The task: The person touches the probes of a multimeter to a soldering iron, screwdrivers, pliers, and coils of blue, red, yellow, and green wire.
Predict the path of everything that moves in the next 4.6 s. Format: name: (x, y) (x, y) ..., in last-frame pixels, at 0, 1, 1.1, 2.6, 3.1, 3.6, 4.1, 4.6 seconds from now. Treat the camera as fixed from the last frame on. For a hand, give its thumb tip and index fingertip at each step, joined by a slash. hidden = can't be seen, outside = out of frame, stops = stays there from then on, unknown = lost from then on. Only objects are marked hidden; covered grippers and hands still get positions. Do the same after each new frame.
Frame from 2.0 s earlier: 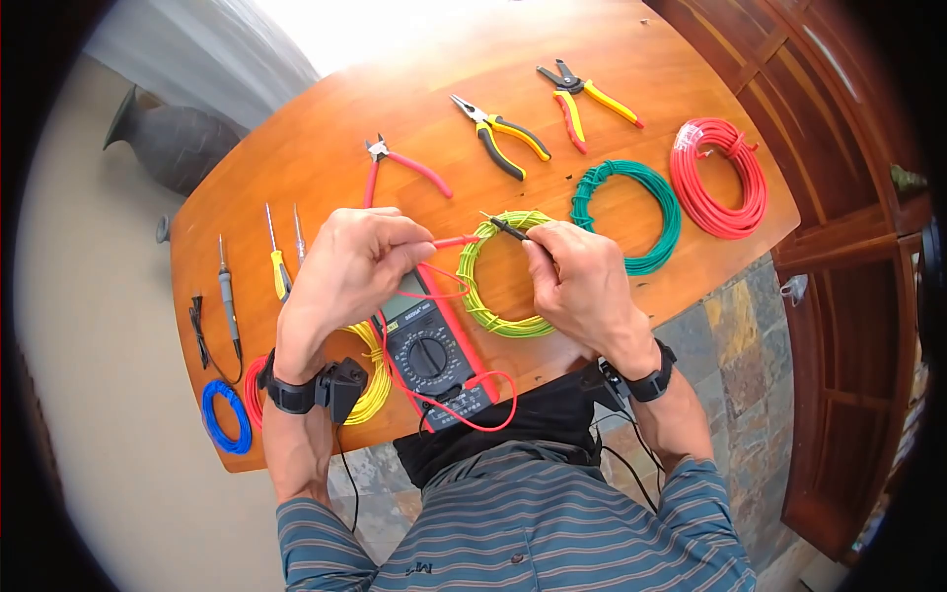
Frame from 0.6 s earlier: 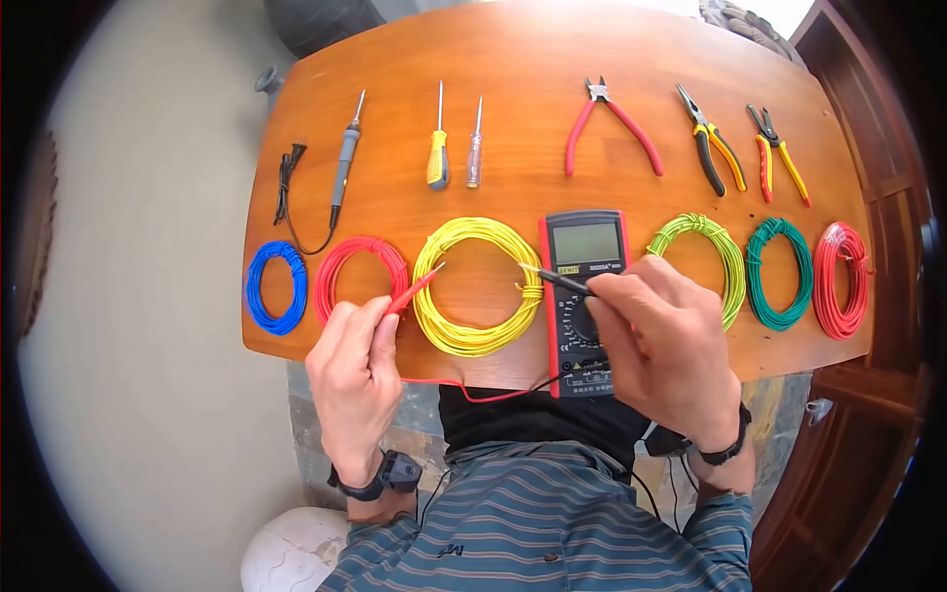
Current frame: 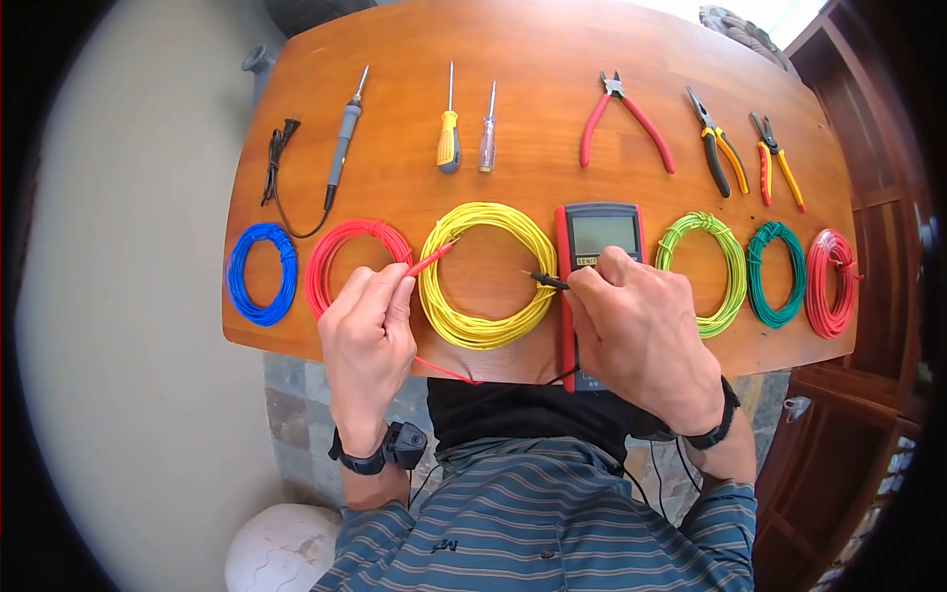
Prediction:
red multimeter probe: (423, 263) (343, 262) (349, 261) (329, 275) (302, 273) (282, 285) (241, 264) (249, 258)
black multimeter probe: (555, 283) (417, 265) (416, 274) (427, 317) (376, 261) (382, 226) (292, 236) (270, 239)
left hand: (408, 280)/(404, 265) (330, 286)/(324, 277) (336, 281)/(331, 272) (325, 299)/(317, 290) (302, 295)/(296, 288) (281, 306)/(279, 301) (237, 281)/(237, 280) (245, 276)/(246, 274)
right hand: (578, 299)/(585, 298) (463, 292)/(466, 282) (457, 295)/(462, 287) (467, 348)/(467, 329) (411, 275)/(424, 276) (418, 267)/(422, 239) (328, 246)/(332, 240) (300, 250)/(303, 239)

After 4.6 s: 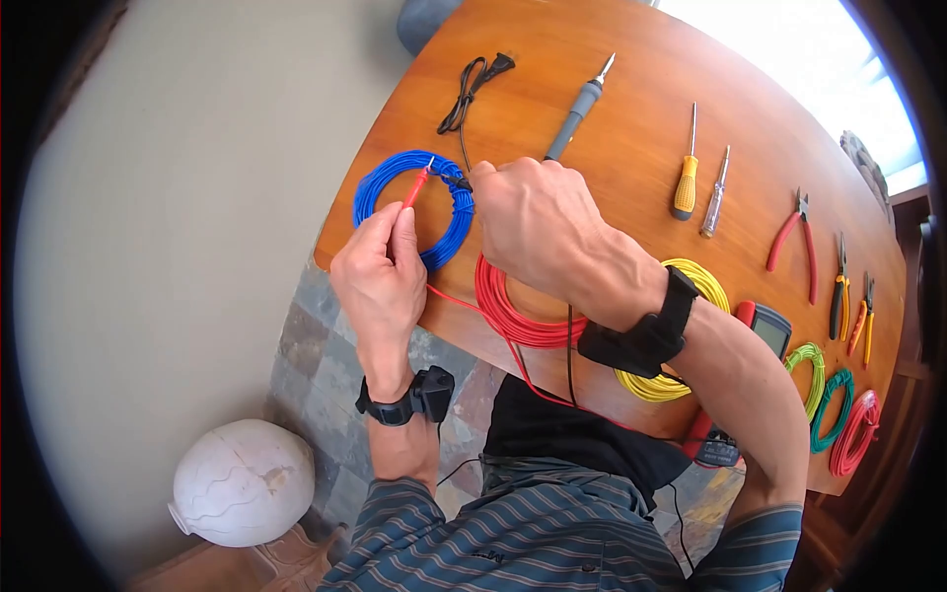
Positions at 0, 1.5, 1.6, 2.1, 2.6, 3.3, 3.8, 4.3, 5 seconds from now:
red multimeter probe: (414, 189) (567, 65) (576, 60) (580, 65) (668, 95) (685, 126) (712, 143) (715, 121) (818, 205)
black multimeter probe: (462, 184) (767, 64) (675, 65) (630, 75) (725, 112) (726, 141) (751, 168) (775, 164) (819, 238)
left hand: (402, 209)/(399, 207) (537, 63)/(540, 62) (554, 51)/(555, 53) (564, 61)/(564, 63) (651, 89)/(647, 85) (669, 117)/(672, 111) (698, 135)/(700, 128) (698, 115)/(691, 113) (809, 200)/(796, 195)
right hand: (499, 216)/(505, 204) (799, 105)/(779, 104) (700, 81)/(697, 87) (652, 89)/(650, 93) (748, 126)/(741, 128) (747, 162)/(744, 168) (772, 186)/(763, 182) (787, 184)/(783, 185) (830, 260)/(822, 260)

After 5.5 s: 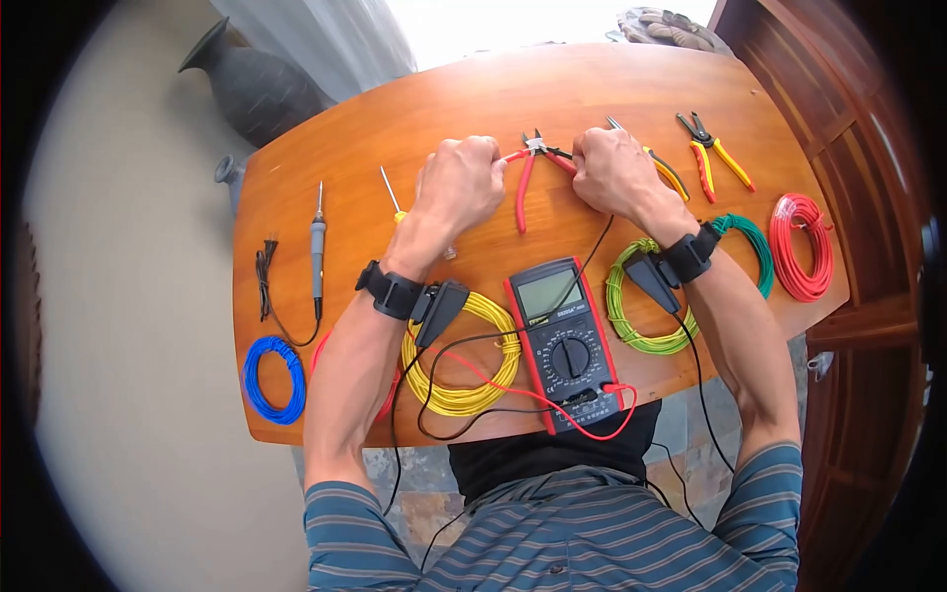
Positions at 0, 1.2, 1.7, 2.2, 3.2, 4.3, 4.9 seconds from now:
red multimeter probe: (512, 157) (478, 134) (621, 138) (620, 145) (687, 127) hidden hidden
black multimeter probe: (562, 154) (664, 106) (652, 154) (658, 160) (725, 148) hidden hidden
left hand: (499, 161)/(489, 165) (440, 155)/(443, 173) (609, 133)/(599, 138) (610, 148)/(597, 150) (681, 131)/(666, 128) unknown
right hand: (585, 165)/(587, 169) (676, 118)/(673, 126) (663, 162)/(665, 170) (669, 168)/(669, 175) (721, 159)/(724, 164) unknown

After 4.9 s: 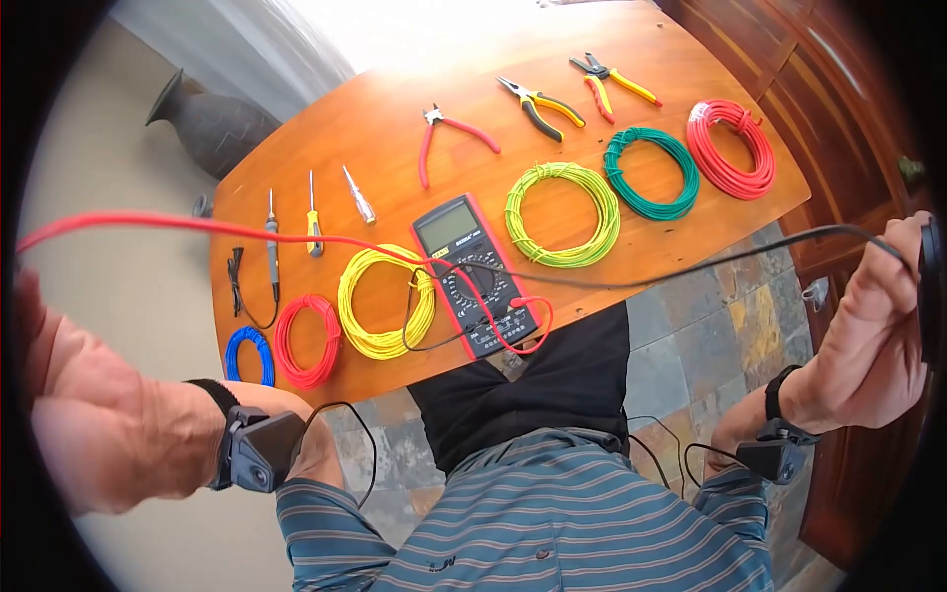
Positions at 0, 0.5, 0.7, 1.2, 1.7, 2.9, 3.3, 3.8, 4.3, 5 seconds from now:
red multimeter probe: hidden hidden hidden hidden hidden (347, 104) (308, 119) (263, 140) (261, 149) (270, 194)
black multimeter probe: hidden hidden hidden hidden hidden hidden hidden (185, 249) (218, 197) (337, 133)

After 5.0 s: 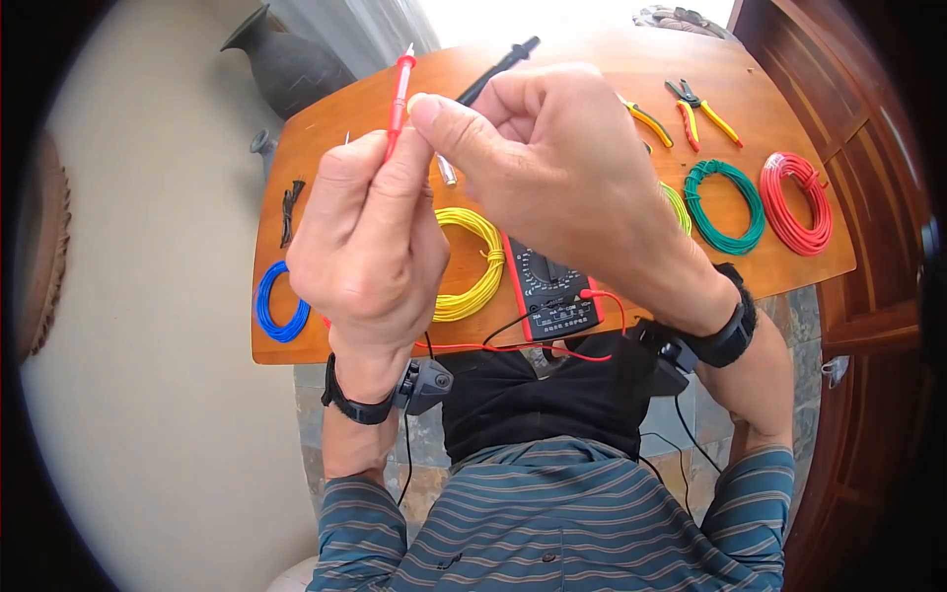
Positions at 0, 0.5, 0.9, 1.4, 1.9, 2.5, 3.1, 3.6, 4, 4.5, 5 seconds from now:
red multimeter probe: (398, 111) (469, 123) (469, 73) (484, 121) (826, 95) (454, 109) (486, 115) (510, 110) (708, 36) (348, 181) (446, 161)
black multimeter probe: (493, 73) (440, 112) (444, 129) (406, 110) (239, 147) hidden hidden (478, 174) (174, 138) hidden hidden
left hand: (414, 157)/(422, 116) (446, 191)/(473, 159) (445, 189)/(393, 154) (371, 163)/(398, 131) (259, 160)/(254, 146) (429, 172)/(431, 132) (432, 169)/(458, 156) (429, 199)/(434, 193) (218, 192)/(262, 172) (411, 193)/(431, 192) (421, 224)/(454, 235)
right hand: (431, 107)/(470, 151) (449, 124)/(503, 174) (446, 97)/(452, 140) (452, 115)/(443, 146) (846, 93)/(787, 89) (492, 87)/(474, 138) (444, 145)/(447, 151) (476, 133)/(494, 157) (713, 11)/(693, 38) (412, 75)/(415, 108) (422, 187)/(426, 183)

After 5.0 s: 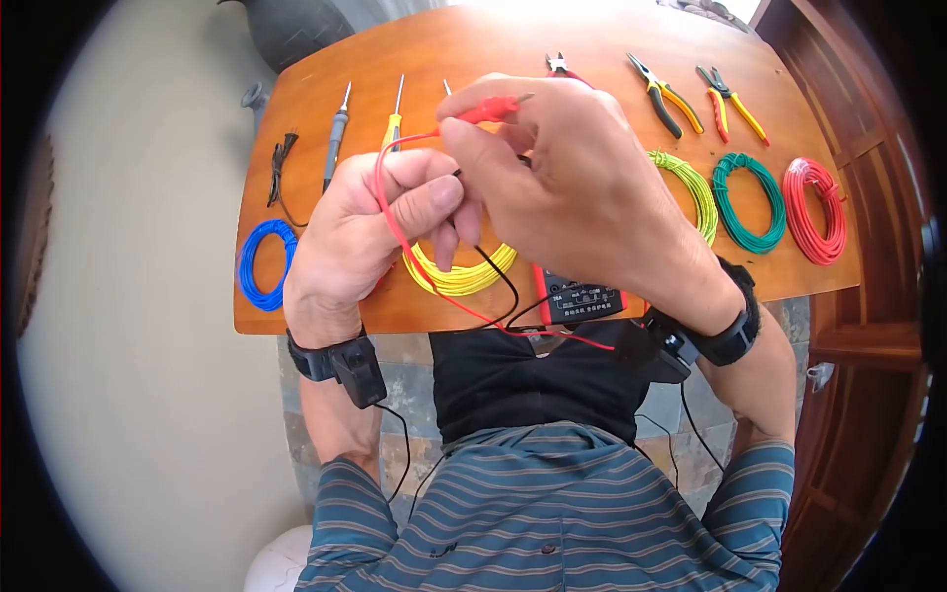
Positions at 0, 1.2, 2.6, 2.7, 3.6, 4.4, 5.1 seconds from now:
red multimeter probe: (485, 112) hidden (848, 215) stops
black multimeter probe: hidden (352, 187) (235, 148) (240, 143) (573, 27) (799, 170) (797, 168)
left hand: (451, 185)/(487, 201) (191, 215)/(236, 190) (200, 235)/(219, 232) (200, 225)/(218, 238) outside/(545, 12) (789, 155)/(786, 157) (786, 151)/(785, 155)
right hand: (455, 140)/(456, 136) outside/(626, 20) (852, 217)/(848, 219) (852, 220)/(847, 220) stops

